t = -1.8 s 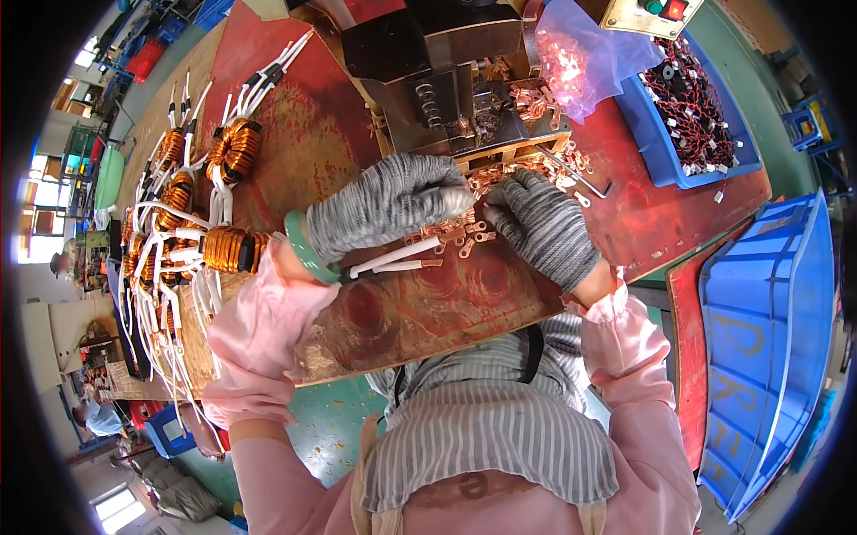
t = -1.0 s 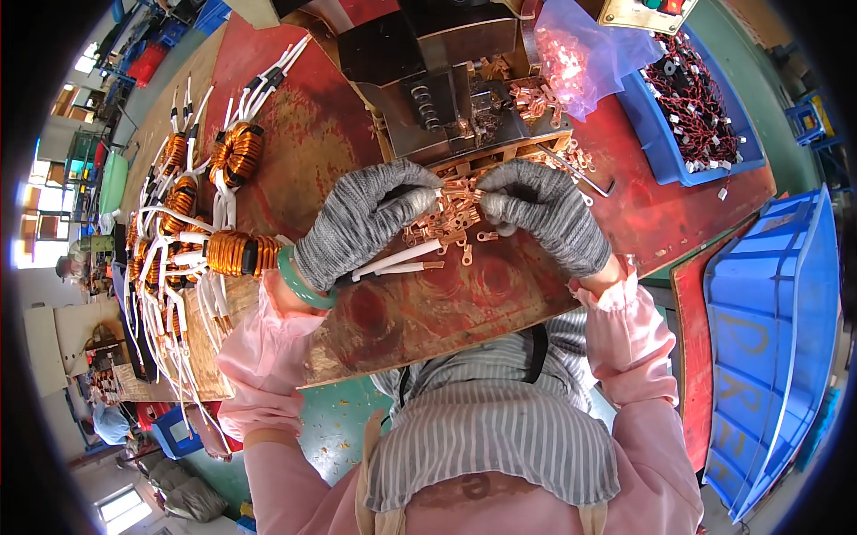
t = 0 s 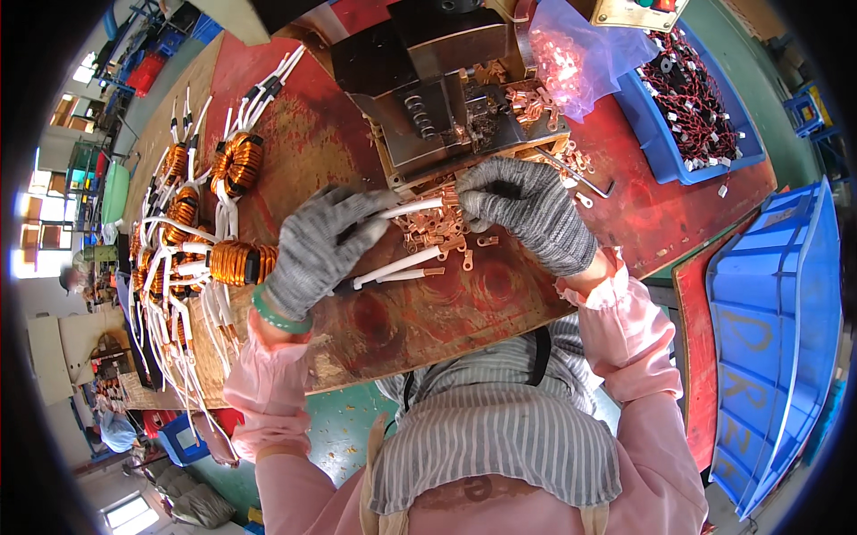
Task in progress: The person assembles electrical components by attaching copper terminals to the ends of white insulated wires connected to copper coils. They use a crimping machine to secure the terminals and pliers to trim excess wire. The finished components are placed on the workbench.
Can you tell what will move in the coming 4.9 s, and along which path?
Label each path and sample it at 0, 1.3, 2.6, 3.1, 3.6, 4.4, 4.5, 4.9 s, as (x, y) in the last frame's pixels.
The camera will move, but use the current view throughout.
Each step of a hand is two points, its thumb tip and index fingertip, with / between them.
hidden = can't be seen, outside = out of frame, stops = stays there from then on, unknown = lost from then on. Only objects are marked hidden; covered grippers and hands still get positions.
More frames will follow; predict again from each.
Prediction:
copper toroidal coil with white wires: (244, 263) (259, 251) (255, 251) (256, 252) (261, 252) (265, 256) stops
copper ring terminal: (451, 199) (459, 135) (451, 121) (442, 123) (460, 143) (483, 206) (485, 208) (497, 219)
left hand: (384, 222)/(393, 201) (378, 177)/(393, 153) (365, 174)/(375, 150) (366, 175)/(374, 153) (380, 186)/(392, 160) (398, 232)/(437, 202) (399, 232)/(443, 203) (407, 239)/(442, 216)
right hand: (470, 199)/(461, 191) (481, 127)/(473, 117) (465, 113)/(463, 107) (518, 78)/(525, 76) (538, 84)/(542, 85) (497, 195)/(486, 219) (501, 197)/(488, 225) (513, 197)/(491, 239)

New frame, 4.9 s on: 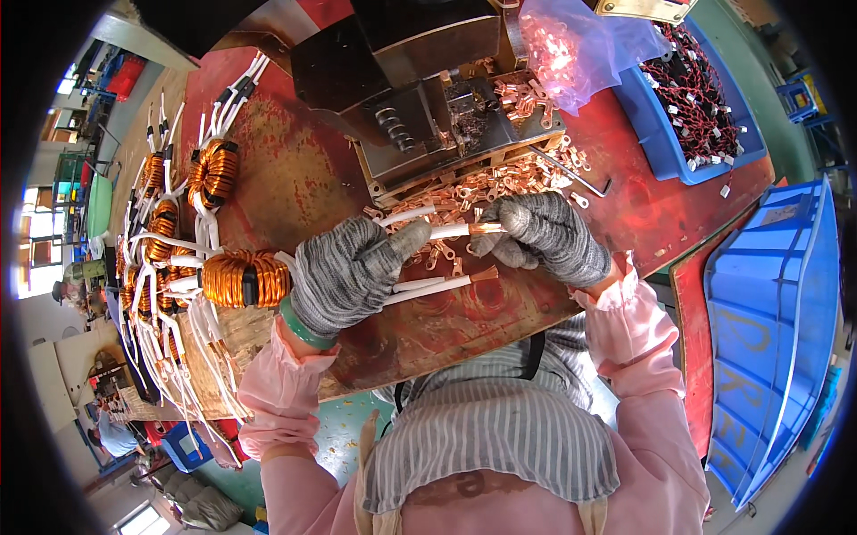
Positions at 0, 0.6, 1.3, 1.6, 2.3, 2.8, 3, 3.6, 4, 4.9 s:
copper ring terminal: (487, 229) (480, 234) (486, 249) (505, 301) (512, 291) (509, 281) (509, 279) (510, 276) (510, 275) (518, 276)
copper ring terminal: hidden hidden hidden hidden hidden hidden hidden (455, 206) (448, 211) (433, 205)
left hand: (392, 250)/(428, 227) (390, 248)/(414, 215) (404, 258)/(432, 230) (403, 283)/(409, 262) (420, 277)/(415, 257) (430, 237)/(436, 212) (428, 232)/(433, 212) (417, 227)/(423, 206) (425, 229)/(427, 209) (376, 222)/(386, 200)
right hand: (504, 208)/(481, 250) (505, 218)/(473, 259) (493, 260)/(501, 258) (509, 230)/(499, 205) (459, 231)/(442, 218) (487, 245)/(470, 231) (486, 245)/(476, 230) (484, 197)/(478, 188) (474, 203)/(468, 195) (454, 205)/(444, 202)

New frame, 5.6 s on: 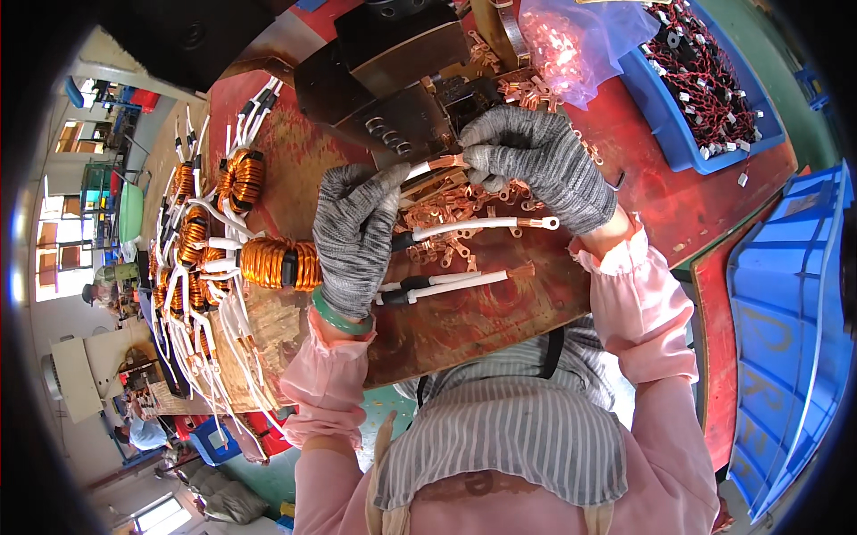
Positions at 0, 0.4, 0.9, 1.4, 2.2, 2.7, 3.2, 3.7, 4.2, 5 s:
copper toroidal coil with white wires: (281, 263) (283, 271) (288, 266) (289, 312) (269, 300) (271, 303) (261, 308) (261, 307) (265, 331) (289, 357)
copper ring terminal: (449, 162) (458, 177) (462, 177) (449, 148) (439, 124) (437, 124) (419, 131) (434, 151) (449, 171) (486, 232)
left hand: (390, 195)/(396, 172) (345, 245)/(336, 209) (280, 261)/(254, 232) (280, 316)/(243, 279) (251, 316)/(221, 267) (257, 318)/(228, 269) (256, 319)/(228, 271) (255, 314)/(225, 270) (255, 319)/(223, 300) (279, 339)/(239, 325)
right hand: (477, 150)/(465, 145) (483, 168)/(475, 164) (487, 171)/(479, 161) (472, 139)/(464, 128) (451, 112)/(445, 108) (450, 114)/(447, 109) (477, 84)/(476, 76) (498, 71)/(497, 68) (527, 86)/(518, 80) (510, 233)/(487, 219)

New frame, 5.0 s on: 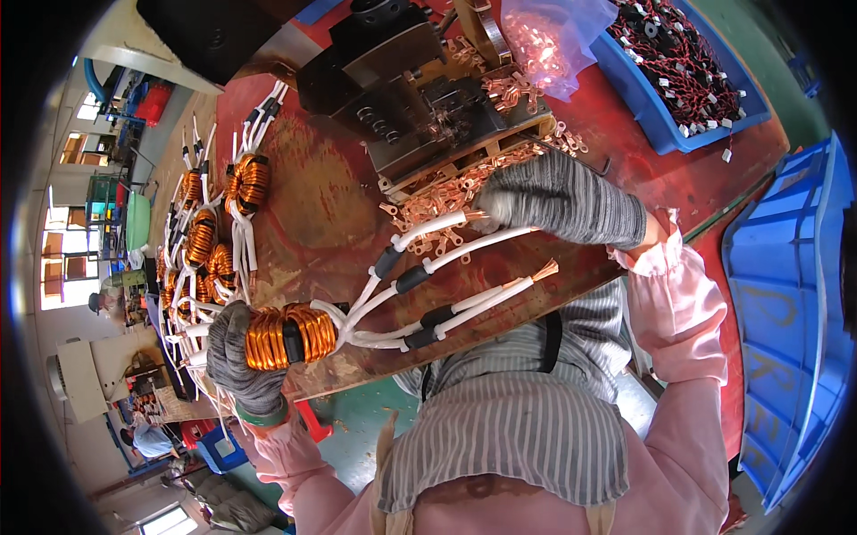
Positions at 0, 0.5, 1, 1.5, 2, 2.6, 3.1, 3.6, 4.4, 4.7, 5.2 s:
copper toroidal coil with white wires: (289, 336) (294, 304) (304, 313) (306, 311) (304, 310) (303, 306) (306, 304) (304, 301) (311, 297) (303, 298) (290, 295)
copper ring terminal: hidden hidden (548, 297) (561, 274) (555, 270) (549, 255) (530, 253) (536, 248) (538, 268) (539, 279) hidden
copper ring terminal: (477, 215) (493, 233) (505, 247) (515, 258) (494, 254) (506, 241) (498, 237) (498, 230) hidden hidden hidden
left hand: (281, 325)/(243, 308) (284, 295)/(256, 279) (287, 302)/(265, 294) (289, 301)/(263, 294) (291, 304)/(262, 292) (289, 296)/(261, 283) (288, 294)/(259, 276) (286, 289)/(261, 275) (305, 290)/(265, 270) (336, 357)/(305, 338) (305, 315)/(320, 276)
right hand: (499, 214)/(479, 204) (499, 285)/(489, 273) (527, 293)/(510, 282) (548, 271)/(513, 254) (523, 261)/(494, 253) (538, 217)/(517, 228) (559, 269)/(538, 254) (557, 249)/(540, 250) (424, 284)/(420, 259) (406, 305)/(411, 298) (369, 323)/(367, 318)

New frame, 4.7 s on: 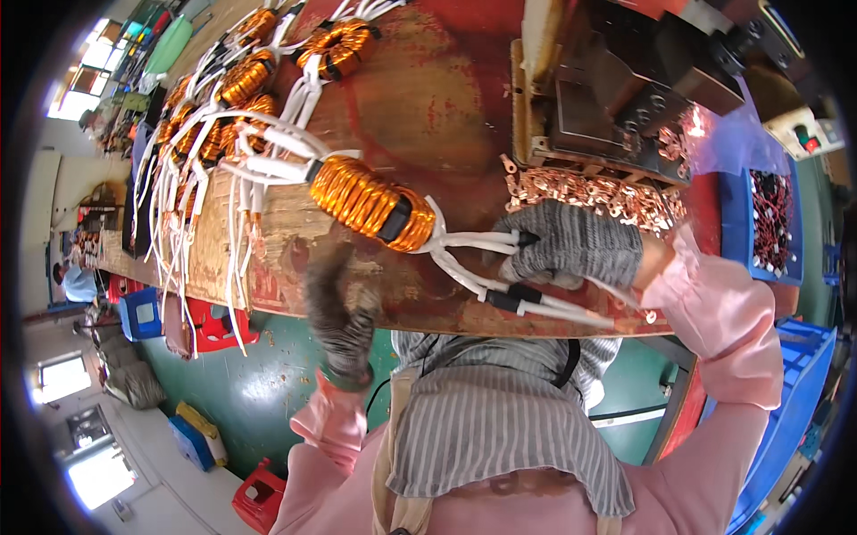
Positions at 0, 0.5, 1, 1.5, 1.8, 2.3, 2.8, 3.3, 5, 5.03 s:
copper toroidal coil with white wires: (374, 205) (356, 193) (330, 230) (313, 157) (347, 145) (367, 144) (321, 171) (318, 174) (375, 162) (377, 159)
copper ring terminal: hidden hidden hidden hidden hidden hidden hidden (603, 192) (617, 135) (617, 135)
left hand: (372, 290)/(336, 250) (344, 222)/(387, 188) (292, 327)/(336, 214) (245, 275)/(295, 156) (287, 235)/(340, 143) (269, 223)/(314, 142) (267, 240)/(308, 162) (265, 235)/(310, 164) (292, 213)/(308, 153) (296, 213)/(310, 152)
right hand: (506, 274)/(500, 266) (488, 281)/(469, 271) (534, 297)/(519, 316) (615, 279)/(602, 232) (638, 257)/(614, 235) (657, 140)/(643, 166) (605, 234)/(614, 221) (624, 210)/(616, 190) (638, 143)/(636, 133) (638, 142)/(635, 130)

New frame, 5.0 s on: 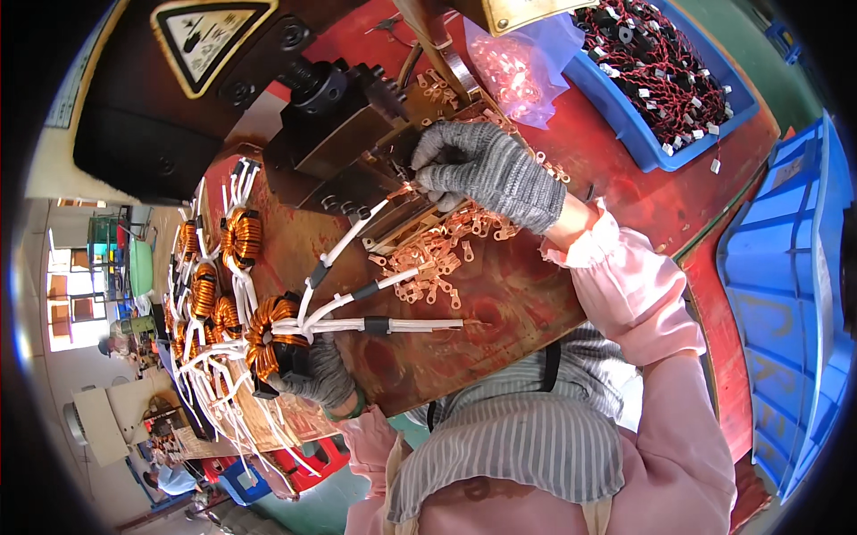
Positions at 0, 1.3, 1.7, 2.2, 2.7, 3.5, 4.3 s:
copper toroidal coil with white wires: (276, 337) (274, 335) (273, 339) (272, 347) (271, 351) (272, 354) (260, 338)
copper ring terminal: (403, 193) hidden (415, 205) (419, 223) (458, 274) (525, 361) (525, 349)
left hand: (276, 377)/(264, 332) (267, 374)/(262, 330) (265, 394)/(260, 333) (271, 392)/(265, 332) (275, 395)/(268, 334) (272, 402)/(261, 349) (271, 403)/(261, 348)
right hand: (425, 178)/(418, 169) (448, 121)/(446, 113) (481, 135)/(477, 126) (434, 227)/(425, 228) (466, 411)/(462, 400) (427, 279)/(420, 273) (458, 294)/(461, 267)

